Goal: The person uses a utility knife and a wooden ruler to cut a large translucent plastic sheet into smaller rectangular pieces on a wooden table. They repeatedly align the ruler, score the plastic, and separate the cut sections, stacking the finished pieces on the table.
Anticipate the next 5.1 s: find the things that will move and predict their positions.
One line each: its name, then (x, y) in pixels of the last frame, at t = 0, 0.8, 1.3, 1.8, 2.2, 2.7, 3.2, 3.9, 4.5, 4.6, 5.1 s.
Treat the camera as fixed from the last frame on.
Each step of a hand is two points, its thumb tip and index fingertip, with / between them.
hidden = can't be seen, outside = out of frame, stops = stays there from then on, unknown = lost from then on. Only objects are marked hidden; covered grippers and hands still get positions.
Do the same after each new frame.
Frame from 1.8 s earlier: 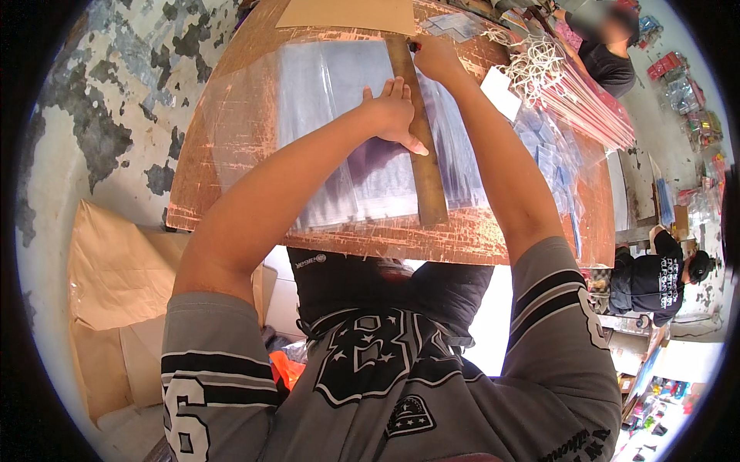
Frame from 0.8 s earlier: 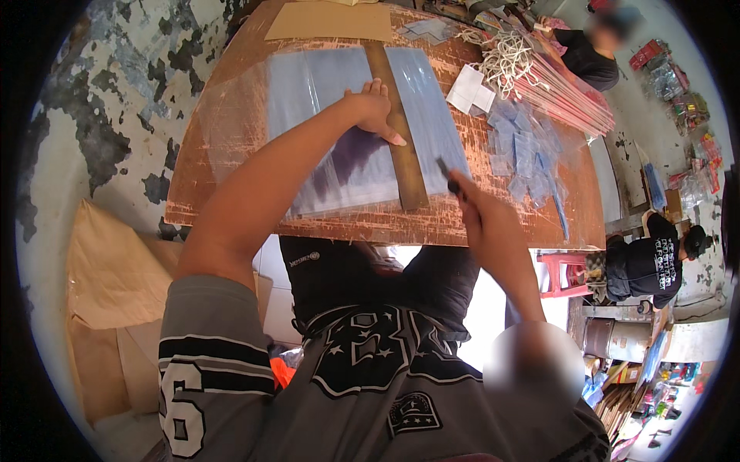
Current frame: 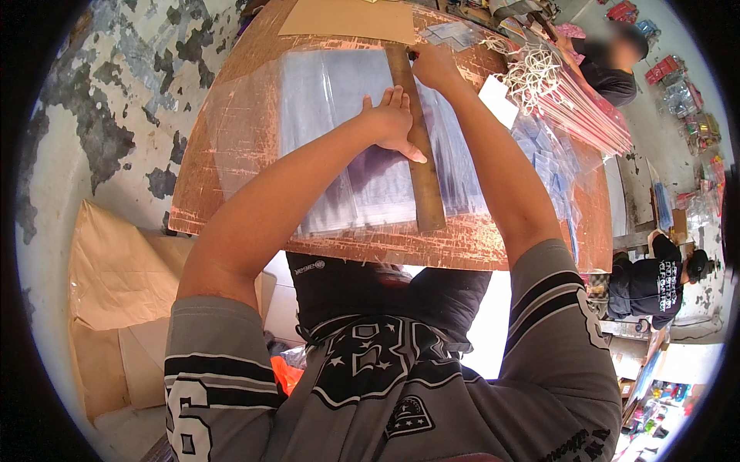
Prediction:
red utility knife: (413, 55) (451, 221) (478, 144) (416, 54) (416, 55) (443, 178) (482, 214) (415, 54) (426, 95) (436, 131) (473, 238)
right hand: (416, 61)/(410, 53) (461, 242)/(455, 211) (485, 158)/(481, 131) (422, 62)/(412, 51) (419, 61)/(413, 53) (453, 200)/(445, 169) (492, 234)/(486, 200) (421, 59)/(412, 50) (432, 104)/(423, 86) (443, 141)/(436, 121) (483, 259)/(480, 220)

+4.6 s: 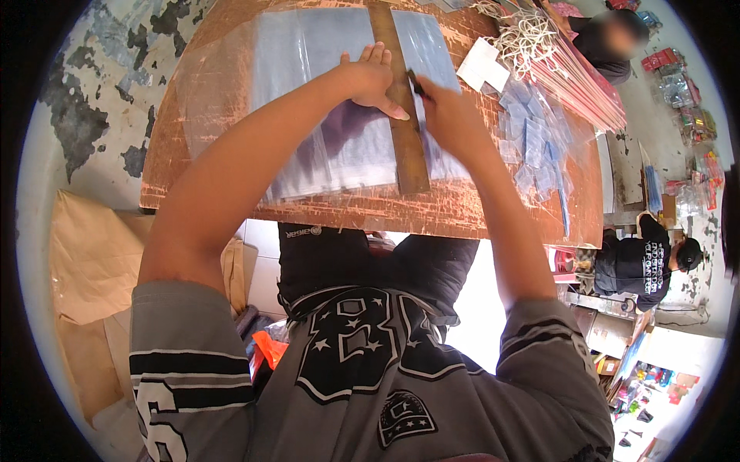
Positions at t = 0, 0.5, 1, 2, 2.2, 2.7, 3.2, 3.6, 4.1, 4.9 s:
red utility knife: (419, 89) (458, 201) (538, 166) (538, 149) (536, 160) stops
wooden ruler: hidden (396, 93) (383, 96) (384, 101) (385, 104) (387, 106) (386, 106) (387, 105) (385, 103) (380, 99)
narrow stack of translucent plastic sheets: (434, 64) (434, 64) (434, 64) (434, 64) (434, 64) (435, 106) (438, 107) (437, 104) (437, 100) (431, 101)
right hand: (426, 100)/(418, 79) (470, 225)/(467, 183) (531, 170)/(541, 158) (512, 152)/(517, 146) (478, 145)/(481, 146) (472, 141)/(476, 144) (478, 136)/(482, 138) (470, 140)/(475, 136) (482, 141)/(484, 136) (470, 148)/(473, 141)

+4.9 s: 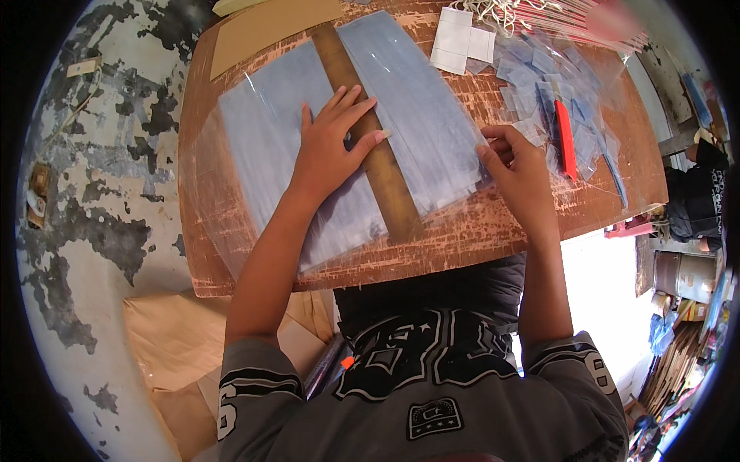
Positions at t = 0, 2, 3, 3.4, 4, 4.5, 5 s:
left hand: (383, 136)/(372, 101) (371, 136)/(357, 93) (378, 137)/(361, 93) unknown
right hand: (482, 149)/(485, 136) (490, 160)/(499, 142) (408, 239)/(433, 193) (409, 240)/(432, 197) stops

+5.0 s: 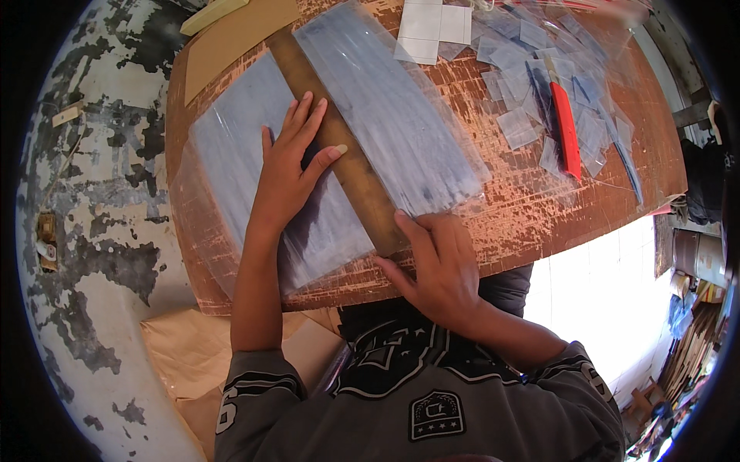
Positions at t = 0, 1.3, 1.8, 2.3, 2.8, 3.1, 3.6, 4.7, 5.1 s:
wooden ruler: (336, 140) (348, 147) (340, 136) (329, 138) (321, 142) (320, 142) (314, 154) (258, 200) (258, 200)
right hand: (388, 259)/(404, 214) (387, 262)/(405, 221) (388, 260)/(406, 223) (388, 259)/(407, 223) (387, 259)/(406, 224) (387, 259)/(407, 224) (388, 258)/(407, 222) (579, 154)/(595, 139) (566, 146)/(591, 127)

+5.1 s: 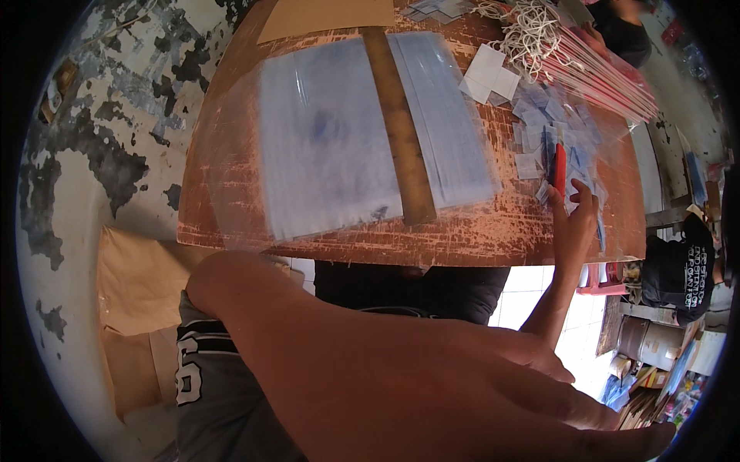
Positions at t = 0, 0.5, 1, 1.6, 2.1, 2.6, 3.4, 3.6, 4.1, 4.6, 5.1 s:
red utility knife: (560, 170) (559, 168) (579, 173) (481, 105) (406, 39) (395, 44) (417, 120) (423, 159) (451, 260) (415, 44) (402, 43)
left hand: outside (416, 227)/(435, 207) (386, 139)/(371, 67) (387, 143)/(378, 70) (399, 144)/(388, 70) stops
right hand: (555, 189)/(575, 182) (550, 179)/(565, 173) (568, 185)/(568, 179) (481, 127)/(481, 90) (408, 46)/(403, 29) (392, 55)/(393, 39) (433, 141)/(425, 114) (441, 185)/(436, 149) (470, 280)/(466, 235) (420, 53)/(414, 36) (403, 53)/(400, 40)

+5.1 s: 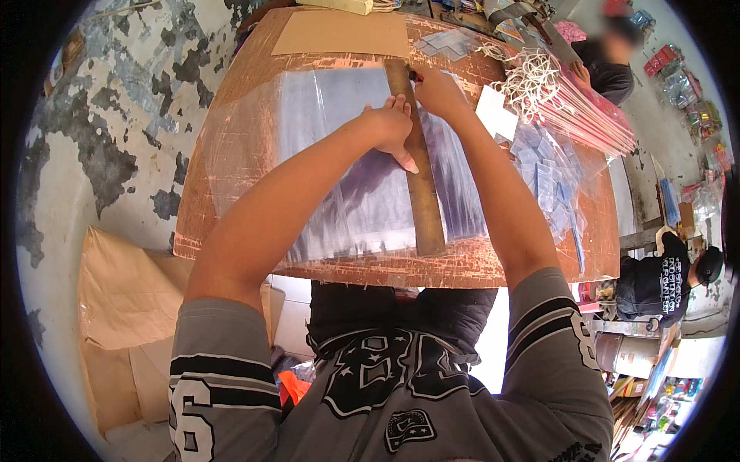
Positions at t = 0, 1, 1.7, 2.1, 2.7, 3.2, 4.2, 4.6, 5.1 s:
red utility knife: (415, 76) (469, 156) (415, 75) (436, 154) (467, 137) (415, 74) (476, 271) (443, 84) (416, 75)
right hand: (415, 86)/(412, 73) (477, 174)/(473, 146) (419, 83)/(413, 74) (446, 171)/(439, 147) (477, 155)/(471, 128) (420, 80)/(414, 69) (487, 293)/(481, 256) (446, 93)/(440, 74) (420, 82)/(415, 74)

